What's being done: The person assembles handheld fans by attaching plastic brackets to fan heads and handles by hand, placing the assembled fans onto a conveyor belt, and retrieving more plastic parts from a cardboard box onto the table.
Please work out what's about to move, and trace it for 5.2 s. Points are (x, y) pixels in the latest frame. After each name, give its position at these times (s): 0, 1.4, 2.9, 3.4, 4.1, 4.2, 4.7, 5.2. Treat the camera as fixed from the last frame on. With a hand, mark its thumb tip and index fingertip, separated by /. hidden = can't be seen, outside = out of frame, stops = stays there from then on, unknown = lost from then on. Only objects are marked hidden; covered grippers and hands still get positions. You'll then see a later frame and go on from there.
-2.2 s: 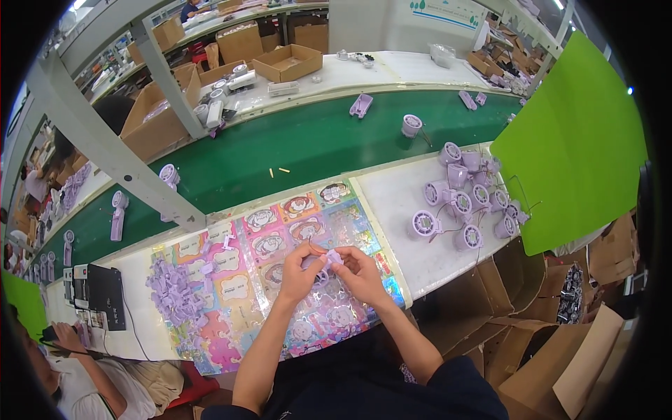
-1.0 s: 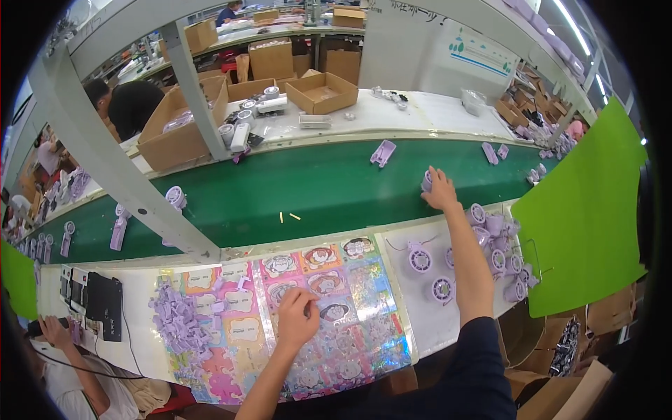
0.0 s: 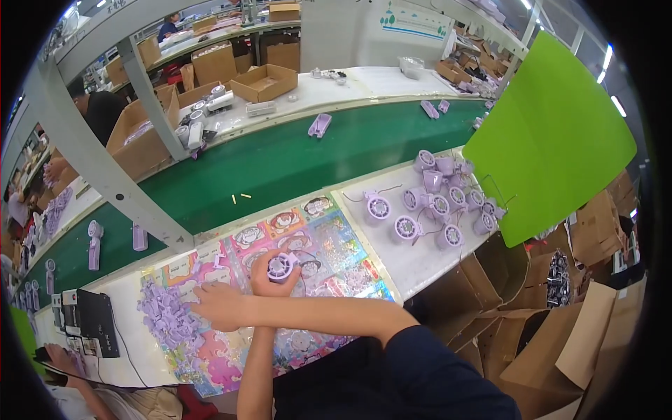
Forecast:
purple round fan head with wires: (280, 268) (280, 270) (274, 301) (265, 294) (263, 299) (254, 304) (320, 275) (321, 276)
purple fan handle: (319, 125) (319, 125) (319, 125) (319, 125) (255, 219) (261, 253) (259, 281) (286, 284)
small purple plastic bracket: hidden (296, 261) (283, 283) (272, 279) (271, 280) (259, 282) (327, 262) (308, 292)
left hand: (297, 270)/(279, 252) (299, 274)/(280, 254) (275, 288)/(276, 286) (264, 284)/(267, 283) (262, 285)/(266, 283) (251, 286)/(260, 284) (305, 292)/(286, 255) (287, 299)/(281, 270)
right hand: (212, 317)/(199, 305) (307, 265)/(302, 256) (288, 288)/(282, 279) (304, 165)/(292, 146) (282, 239)/(276, 231) (300, 268)/(289, 258) (315, 287)/(317, 250) (326, 289)/(316, 259)

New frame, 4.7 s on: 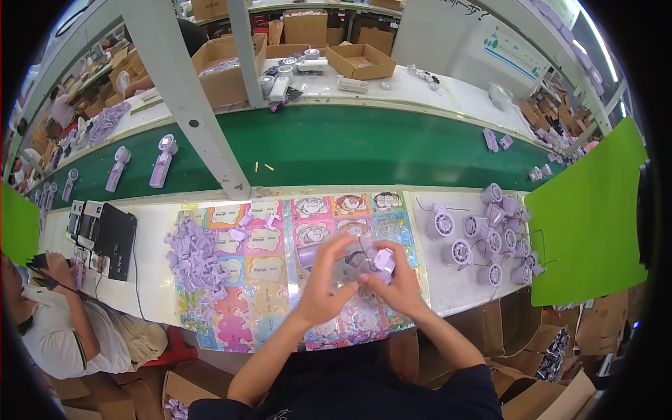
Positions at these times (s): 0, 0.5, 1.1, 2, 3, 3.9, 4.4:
purple round fan head with wires: (377, 270) (377, 271) (378, 274) (370, 272) (362, 167) (317, 126) (317, 127)
purple fan handle: (312, 255) (330, 265) (332, 268) (335, 279) (336, 181) (310, 151) (309, 160)
small purple plastic bracket: (384, 258) (356, 282) (354, 281) (346, 276) (346, 177) (312, 141) (313, 143)
left hand: (353, 281)/(348, 238) (325, 280)/(329, 249) (328, 284)/(333, 253) (343, 294)/(342, 263) (346, 185)/(339, 173) (313, 146)/(303, 138) (349, 225)/(352, 218)
right hand: (361, 279)/(375, 243) (369, 283)/(373, 251) (379, 285)/(370, 260) (367, 284)/(362, 253) (381, 259)/(385, 249) (382, 255)/(384, 251) (385, 254)/(387, 251)

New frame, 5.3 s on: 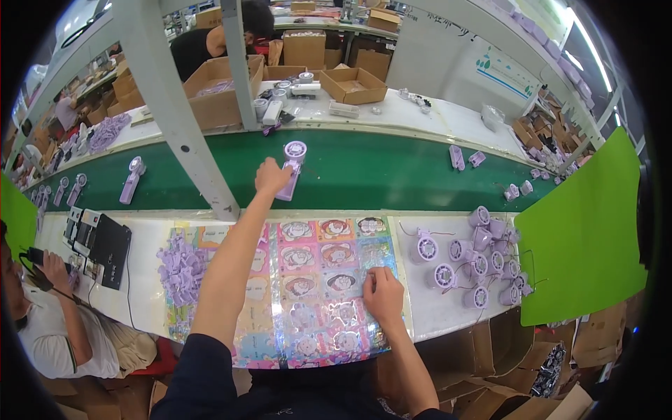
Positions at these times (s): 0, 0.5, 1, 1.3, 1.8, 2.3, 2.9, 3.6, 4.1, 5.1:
purple round fan head with wires: (295, 151) (296, 149) (283, 146) (289, 150) (381, 237) (385, 263) (388, 262) (317, 152) (288, 149) (275, 156)
purple fan handle: (287, 184) (284, 183) (271, 179) (274, 181) (344, 244) (350, 266) (351, 269) (303, 184) (281, 181) (268, 186)
small purple plastic bracket: (292, 166) (291, 164) (277, 161) (283, 164) (362, 239) (365, 263) (366, 265) (310, 166) (286, 164) (276, 166)
left hand: (288, 167)/(272, 163) (294, 168)/(287, 169) (285, 165)/(282, 168) (283, 164)/(282, 167) (353, 240)/(353, 222) (356, 268)/(357, 249) (357, 268)/(362, 256) (312, 169)/(308, 164) (285, 166)/(283, 165) (341, 252)/(344, 246)
right hand: (368, 278)/(370, 275) (370, 277)/(373, 275) (369, 278)/(371, 275) (366, 279)/(370, 276) (374, 271)/(399, 249) (375, 276)/(388, 251) (374, 275)/(390, 250) (374, 273)/(396, 253) (377, 272)/(392, 256) (389, 306)/(391, 298)

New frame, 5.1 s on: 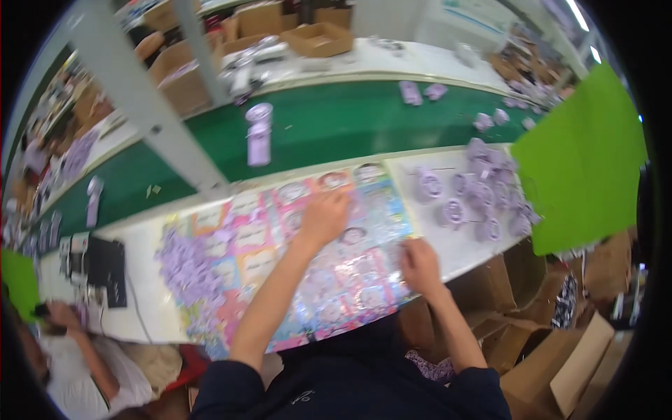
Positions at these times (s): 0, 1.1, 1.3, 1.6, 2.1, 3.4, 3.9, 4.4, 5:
left hand: (343, 207)/(345, 200) (363, 249)/(368, 246) (358, 248)/(363, 246) (355, 243)/(357, 243) (351, 235)/(353, 232) (392, 300)/(399, 300) (387, 301)/(396, 298) (371, 302)/(375, 300) (433, 353)/(443, 357)
right hand: (404, 254)/(404, 245) (413, 262)/(416, 259) (410, 261)/(415, 260) (405, 278)/(412, 273) (407, 365)/(426, 369) (438, 350)/(441, 349) (431, 365)/(437, 362) (427, 365)/(432, 363) (426, 339)/(434, 341)

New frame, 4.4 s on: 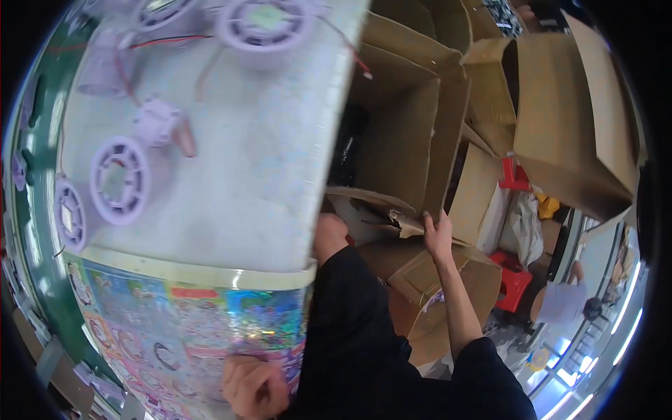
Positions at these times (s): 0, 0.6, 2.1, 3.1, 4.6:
handful of small purple plastic brackets: hidden hidden (380, 182) (383, 190) (421, 169)
left hand: (273, 363)/(271, 362) (418, 270)/(436, 264) (387, 164)/(370, 158) (391, 172)/(374, 176) (426, 165)/(412, 160)
right hand: (425, 213)/(428, 201) (393, 205)/(404, 188) (388, 182)/(404, 181) (378, 195)/(391, 188) (430, 172)/(422, 169)

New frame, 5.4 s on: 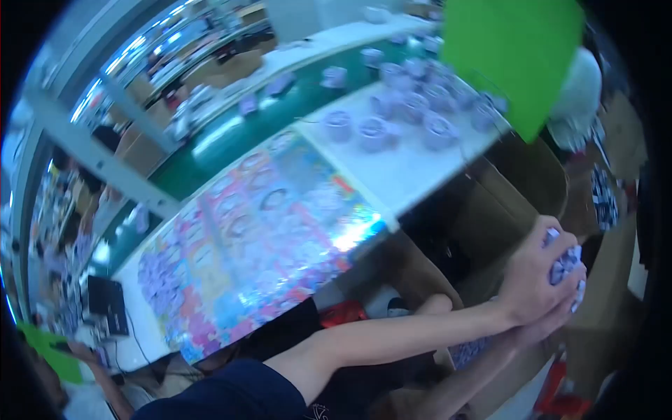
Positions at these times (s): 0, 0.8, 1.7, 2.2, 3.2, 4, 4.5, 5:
handful of small purple plastic brackets: (566, 262) (158, 250) (182, 223) hidden hidden hidden hidden hidden
left hand: (576, 272)/(572, 244) (150, 243)/(146, 240) (179, 257)/(174, 242) (259, 282)/(251, 241) (255, 283)/(244, 240) (232, 286)/(239, 248) (247, 271)/(254, 240) (267, 261)/(269, 232)
right hand: (536, 250)/(531, 220) (154, 251)/(155, 234) (213, 261)/(214, 240) (426, 304)/(437, 287) (412, 289)/(412, 291) (406, 294)/(406, 295) (402, 300)/(402, 298) (410, 292)/(410, 291)

